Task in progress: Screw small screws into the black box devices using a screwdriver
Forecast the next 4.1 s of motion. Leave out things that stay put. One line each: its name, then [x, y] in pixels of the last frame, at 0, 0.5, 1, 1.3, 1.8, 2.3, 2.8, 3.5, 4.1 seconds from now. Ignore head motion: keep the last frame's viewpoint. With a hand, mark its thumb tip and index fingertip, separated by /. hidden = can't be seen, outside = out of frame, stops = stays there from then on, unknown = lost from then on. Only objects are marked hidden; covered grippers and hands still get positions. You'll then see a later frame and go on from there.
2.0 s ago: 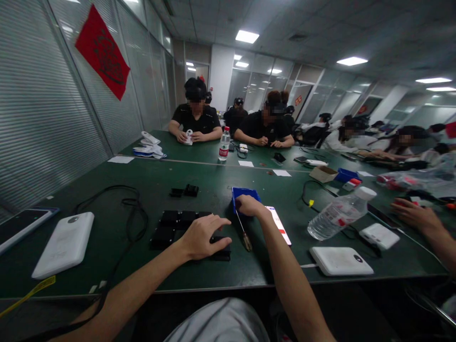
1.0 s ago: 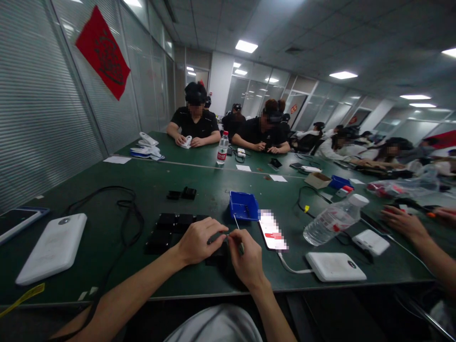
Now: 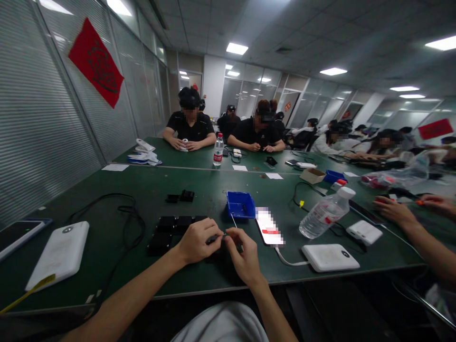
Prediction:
small screwdriver with amber handle: [235, 224] [235, 224] [235, 224] [235, 224] [235, 224] [239, 234] [249, 229] [238, 237] [239, 239]
black box device: [216, 242] [215, 246] [217, 246] [217, 247] [217, 247] [216, 249] stops
left hand: [221, 234]/[221, 239] [222, 250]/[228, 236] [220, 254]/[228, 236] [221, 255]/[228, 238] [220, 256]/[228, 237] [222, 259]/[229, 240] [223, 257]/[227, 250] [224, 258]/[226, 255] [224, 258]/[227, 255]
right hand: [227, 236]/[224, 233] [236, 237]/[236, 239] [226, 252]/[228, 255] [226, 251]/[229, 254] [225, 255]/[227, 256] [237, 245]/[239, 234] [249, 231]/[253, 224] [241, 233]/[240, 218] [245, 240]/[244, 224]

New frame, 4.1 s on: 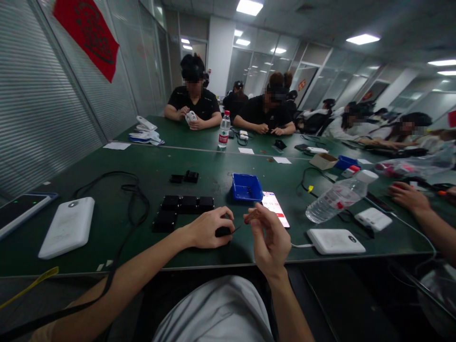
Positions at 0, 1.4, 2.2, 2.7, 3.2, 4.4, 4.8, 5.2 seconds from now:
small screwdriver with amber handle: [247, 220] [243, 212] [238, 216] [241, 215] [240, 215] [240, 219] stops
right hand: [253, 222]/[253, 206] [240, 214]/[239, 204] [235, 217]/[232, 211] [236, 215]/[238, 210] [232, 215]/[237, 211] [247, 216]/[245, 210] [241, 216]/[247, 214] [244, 218]/[246, 215]

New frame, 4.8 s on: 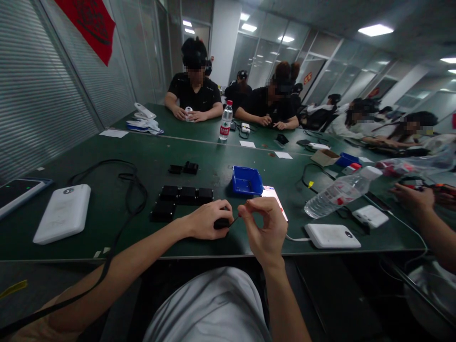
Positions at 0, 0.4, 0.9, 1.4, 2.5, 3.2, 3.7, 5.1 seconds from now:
small screwdriver with amber handle: [242, 213] [241, 213] [241, 213] [242, 213] [238, 202] [241, 210] [241, 208] [238, 204]
left hand: [226, 230]/[230, 227] [228, 230]/[231, 226] [224, 231]/[233, 222] [224, 230]/[238, 216] [228, 232]/[235, 216] [226, 231]/[236, 215] [226, 231]/[233, 218] [229, 230]/[230, 228]
right hand: [242, 208]/[248, 206] [245, 210]/[247, 207] [249, 208]/[248, 205] [241, 206]/[245, 204] [245, 206]/[246, 194] [257, 206]/[250, 201] [255, 206]/[247, 195] [245, 193]/[237, 192]

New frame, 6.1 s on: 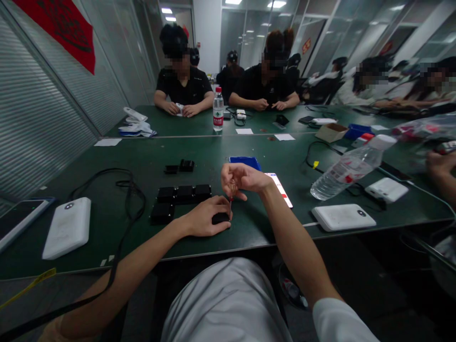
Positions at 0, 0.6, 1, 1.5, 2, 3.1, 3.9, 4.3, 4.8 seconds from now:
small screwdriver with amber handle: [232, 196] [235, 200] [231, 199] [231, 200] [233, 200] [238, 204] [233, 199] stops
left hand: [229, 224]/[230, 222] [230, 224]/[231, 221] [229, 225]/[234, 213] [228, 224]/[234, 212] [228, 224]/[235, 212] [227, 225]/[230, 221] [230, 217]/[233, 219] stops
right hand: [244, 177]/[228, 182] [245, 187]/[237, 187] [243, 188]/[231, 195] [242, 191]/[234, 192] [245, 193]/[228, 195] [252, 203]/[239, 200] [243, 194]/[227, 200] [239, 217]/[217, 203] [239, 217]/[215, 202]

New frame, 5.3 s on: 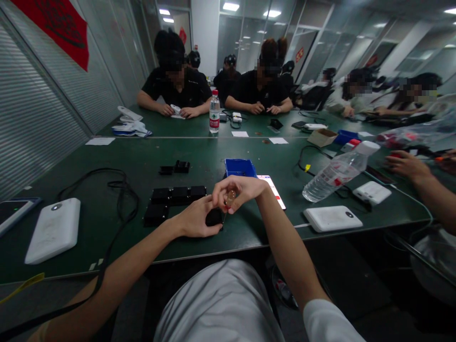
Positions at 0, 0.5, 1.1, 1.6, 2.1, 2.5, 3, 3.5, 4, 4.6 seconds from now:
left hand: [221, 225]/[227, 209] [222, 225]/[225, 220] [225, 217]/[228, 217] [225, 217]/[228, 216] [223, 218]/[227, 214] [222, 225]/[224, 218] [221, 224]/[226, 211] [221, 224]/[226, 220] [221, 225]/[228, 214] [223, 225]/[228, 220]
right hand: [235, 219]/[215, 205] [231, 213]/[216, 206] [236, 217]/[218, 207] [230, 216]/[221, 208] [232, 219]/[220, 208] [229, 211]/[216, 207] [217, 215]/[213, 210] [222, 209]/[224, 207] [224, 215]/[231, 191] [225, 210]/[223, 210]

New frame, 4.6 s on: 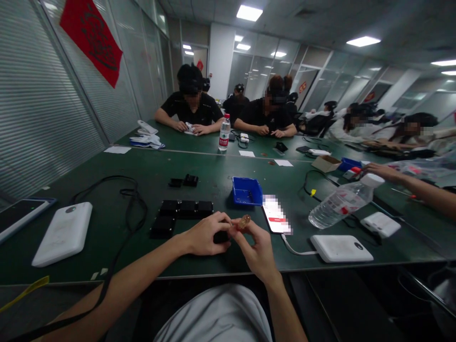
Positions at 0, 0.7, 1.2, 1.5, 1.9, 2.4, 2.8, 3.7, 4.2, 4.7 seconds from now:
small screwdriver with amber handle: [239, 225] [240, 224] [244, 226] [249, 214] [243, 221] [245, 224] stops
black box device: [221, 237] [221, 236] [221, 237] [219, 236] [219, 236] [219, 236] [219, 237] [225, 230] [197, 223] [185, 224]
left hand: [227, 244]/[233, 240] [232, 246]/[230, 241] [232, 251]/[232, 238] [235, 244]/[237, 228] [232, 230]/[230, 230] [217, 214]/[222, 211] [208, 208]/[214, 198] [231, 249]/[236, 236] [237, 278]/[242, 270] [238, 278]/[240, 270]
right hand: [232, 230]/[230, 230] [237, 232]/[238, 210] [245, 229]/[250, 208] [249, 224]/[254, 204] [248, 223]/[245, 220] [238, 231]/[237, 218] [222, 248]/[220, 218] [226, 229]/[223, 207] [202, 231]/[197, 209] [188, 235]/[185, 209]

